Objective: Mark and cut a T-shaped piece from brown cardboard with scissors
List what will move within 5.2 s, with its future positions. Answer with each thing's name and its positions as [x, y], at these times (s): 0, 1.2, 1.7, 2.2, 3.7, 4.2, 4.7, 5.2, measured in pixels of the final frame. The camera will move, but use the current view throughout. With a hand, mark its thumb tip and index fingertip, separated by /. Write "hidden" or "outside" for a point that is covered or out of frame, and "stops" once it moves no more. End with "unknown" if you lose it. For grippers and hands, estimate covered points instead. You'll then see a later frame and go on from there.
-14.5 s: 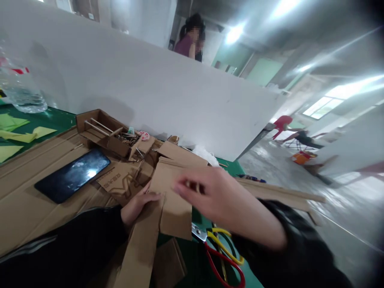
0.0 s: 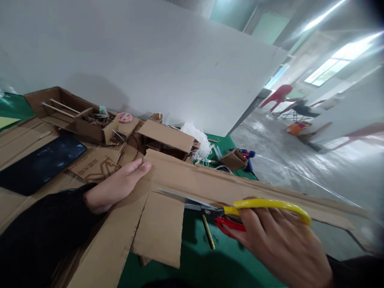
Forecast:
large L-shaped brown cardboard sheet: [168, 180] [170, 182] [168, 180] [168, 180] [167, 182] [163, 170] [162, 179] [163, 183]
scissors with yellow and red handles: [227, 212] [230, 209] [229, 208] hidden [221, 205] [215, 195] [201, 209] [198, 217]
left hand: [153, 161]/[154, 161] [153, 163]/[159, 167] [153, 164]/[159, 169] [153, 164]/[159, 168] [154, 168]/[159, 174] [147, 155]/[154, 155] [154, 167]/[157, 165] [157, 170]/[159, 168]
right hand: [235, 218]/[242, 216] [244, 216]/[238, 207] [243, 211]/[239, 207] unknown

